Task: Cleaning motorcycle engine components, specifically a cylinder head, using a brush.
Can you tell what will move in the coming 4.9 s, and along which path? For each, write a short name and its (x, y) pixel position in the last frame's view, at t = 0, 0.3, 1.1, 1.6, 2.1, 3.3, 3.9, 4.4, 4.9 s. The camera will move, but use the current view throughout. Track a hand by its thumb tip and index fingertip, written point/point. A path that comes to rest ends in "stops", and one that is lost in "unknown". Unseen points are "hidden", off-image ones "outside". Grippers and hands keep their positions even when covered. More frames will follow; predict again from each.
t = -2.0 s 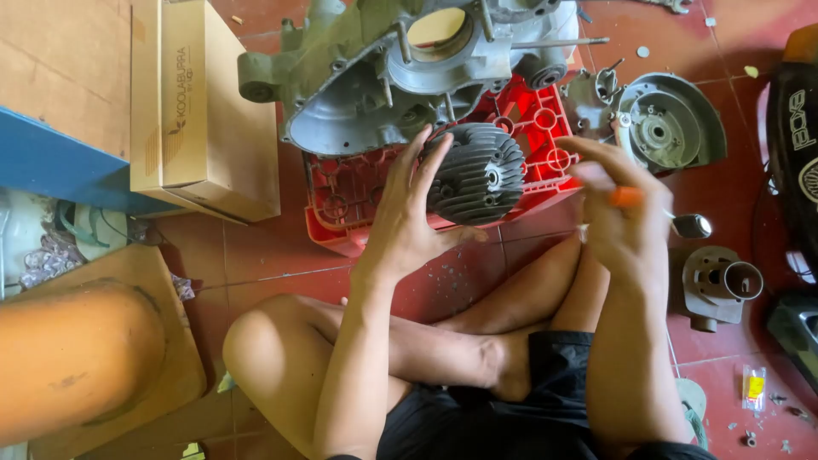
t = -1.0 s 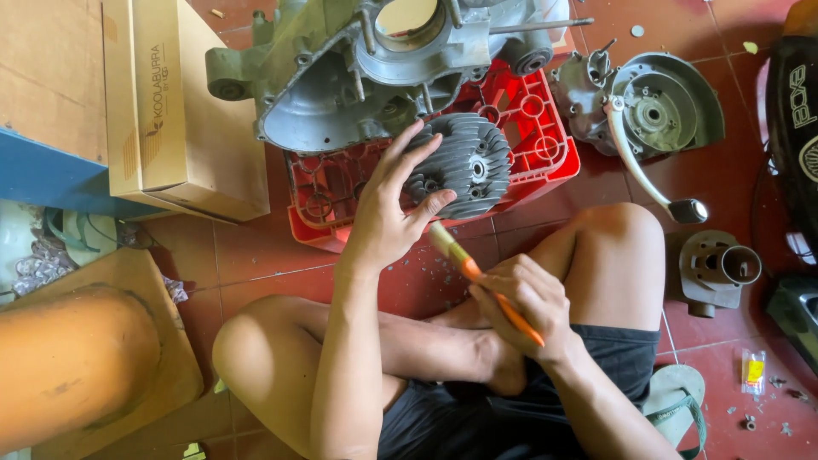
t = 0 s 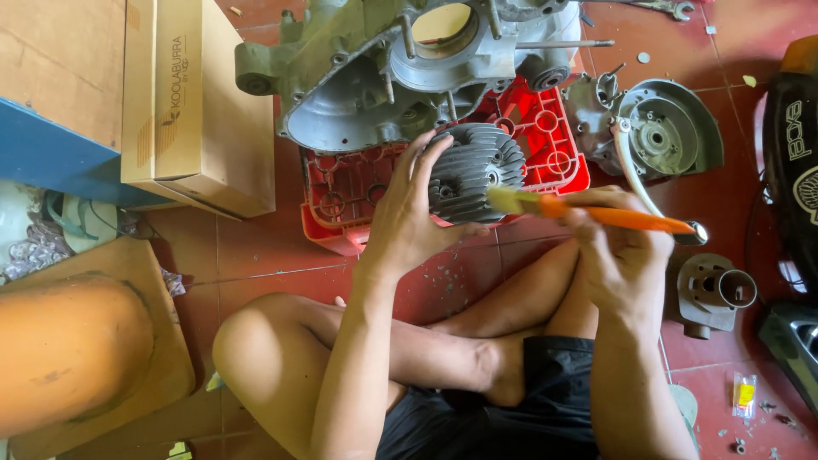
orange-handled paintbrush: (582, 212) (583, 178) (566, 156) (587, 169) (614, 172) (583, 213) (593, 226) (589, 226) (611, 224)
right hand: (572, 217)/(572, 203) (578, 182)/(575, 168) (553, 153)/(554, 146) (570, 176)/(570, 164) (603, 177)/(606, 164) (562, 219)/(561, 204) (575, 220)/(580, 216) (577, 221)/(575, 223) (613, 215)/(603, 213)

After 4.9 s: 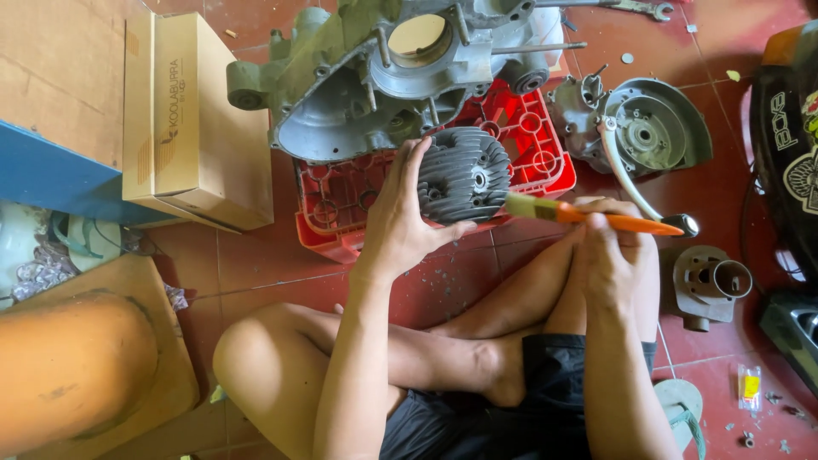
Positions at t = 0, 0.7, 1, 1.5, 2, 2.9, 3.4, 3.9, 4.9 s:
orange-handled paintbrush: (589, 217) (584, 210) (569, 206) (566, 227) (524, 232) (574, 188) (552, 268) (541, 267) (520, 278)
left hand: (479, 228)/(430, 135) (480, 228)/(428, 135) (480, 228)/(430, 135) (485, 225)/(428, 141) (472, 242)/(438, 171) (481, 225)/(470, 147) (479, 223)/(469, 145) (477, 226)/(472, 144) (457, 226)/(466, 148)
right hand: (590, 209)/(581, 208) (592, 209)/(583, 204) (580, 212)/(576, 204) (551, 215)/(540, 212) (477, 250)/(514, 195) (568, 188)/(585, 179) (553, 268)/(557, 262) (533, 271)/(535, 262) (504, 291)/(516, 274)

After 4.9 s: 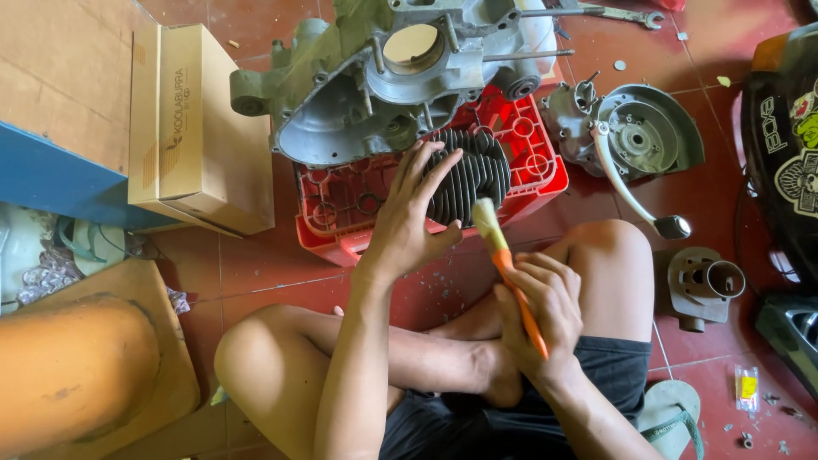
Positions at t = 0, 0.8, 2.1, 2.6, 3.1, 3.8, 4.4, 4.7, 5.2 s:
orange-handled paintbrush: (510, 275) (491, 182) (506, 287) (511, 280) (515, 273) (543, 251) (551, 142) (545, 180) (557, 244)
right hand: (496, 288)/(506, 270) (467, 175)/(479, 175) (495, 284)/(492, 282) (497, 277)/(498, 276) (502, 270)/(503, 264) (529, 249)/(530, 240) (535, 144)/(541, 126) (528, 187)/(530, 171) (545, 246)/(547, 228)

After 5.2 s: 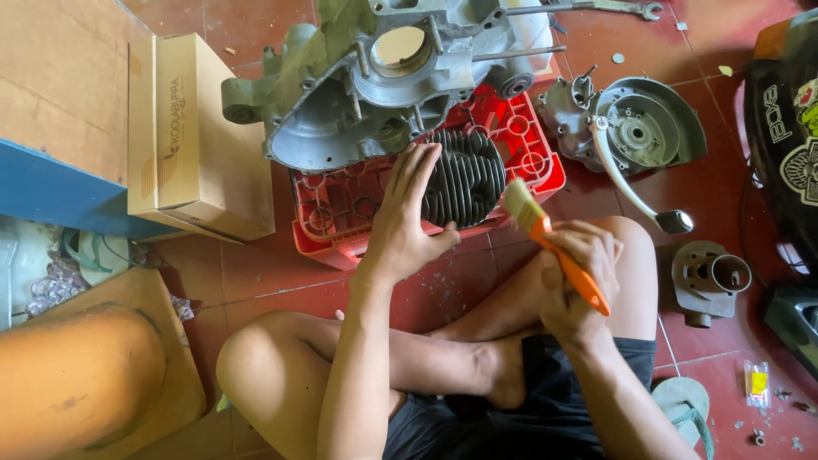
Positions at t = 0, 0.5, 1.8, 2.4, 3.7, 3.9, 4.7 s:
orange-handled paintbrush: (555, 247) (542, 162) (542, 258) (517, 277) (527, 276) (520, 276) (505, 284)
right hand: (542, 249)/(544, 231) (529, 156)/(531, 153) (534, 259)/(529, 247) (507, 272)/(502, 267) (518, 272)/(512, 265) (512, 274)/(507, 269) (495, 292)/(492, 274)

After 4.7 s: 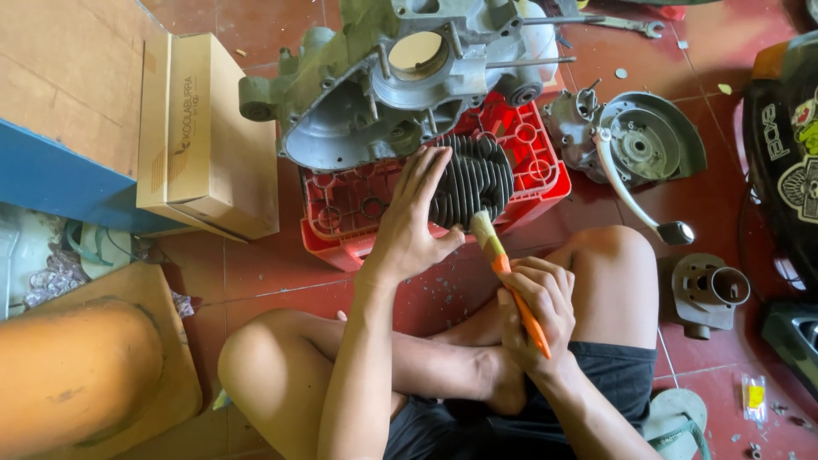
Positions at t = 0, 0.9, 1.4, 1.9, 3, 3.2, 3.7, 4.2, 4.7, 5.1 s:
orange-handled paintbrush: (510, 282) (490, 286) (480, 284) (485, 286) (483, 280) (484, 280) (524, 299) (554, 267) (542, 226) (550, 233)
left hand: (460, 234)/(451, 149) (450, 222)/(454, 146) (449, 222)/(453, 147) (448, 221)/(451, 146) (448, 222)/(451, 148) (447, 221)/(451, 149) (452, 221)/(452, 147) (503, 214)/(450, 157) (466, 212)/(450, 160) (467, 209)/(451, 159)
right hand: (500, 290)/(498, 272) (478, 288)/(476, 279) (466, 290)/(469, 276) (471, 292)/(473, 278) (468, 286)/(468, 276) (469, 286)/(470, 272) (514, 288)/(505, 287) (584, 249)/(534, 245) (523, 232)/(520, 218) (532, 237)/(531, 228)

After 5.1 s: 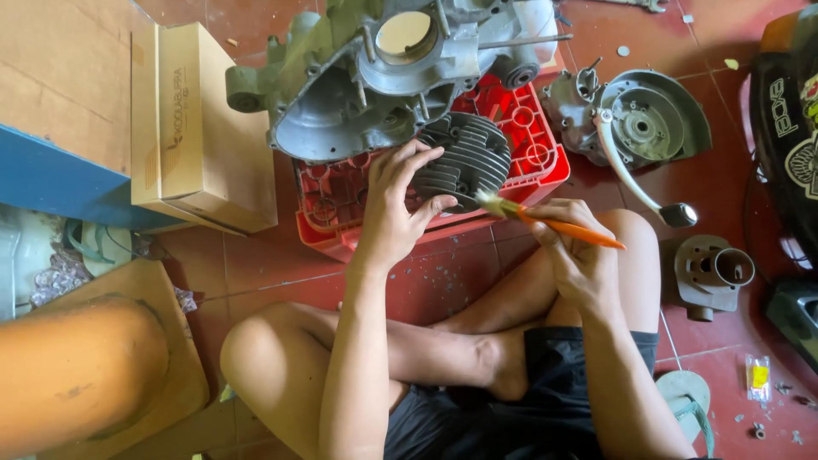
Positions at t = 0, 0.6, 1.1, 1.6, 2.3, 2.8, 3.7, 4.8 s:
orange-handled paintbrush: (547, 221) (569, 218) (561, 214) (560, 207) (525, 227) (521, 224) (534, 230) (546, 223)
left hand: (461, 198)/(443, 147) (462, 198)/(444, 147) (462, 199)/(444, 146) (461, 199)/(443, 145) (439, 182)/(443, 145) (439, 184)/(444, 145) stops
right hand: (529, 225)/(527, 216) (551, 215)/(547, 208) (541, 215)/(538, 208) (546, 213)/(540, 200) (510, 228)/(508, 215) (512, 225)/(504, 213) (519, 233)/(514, 222) (537, 223)/(530, 214)

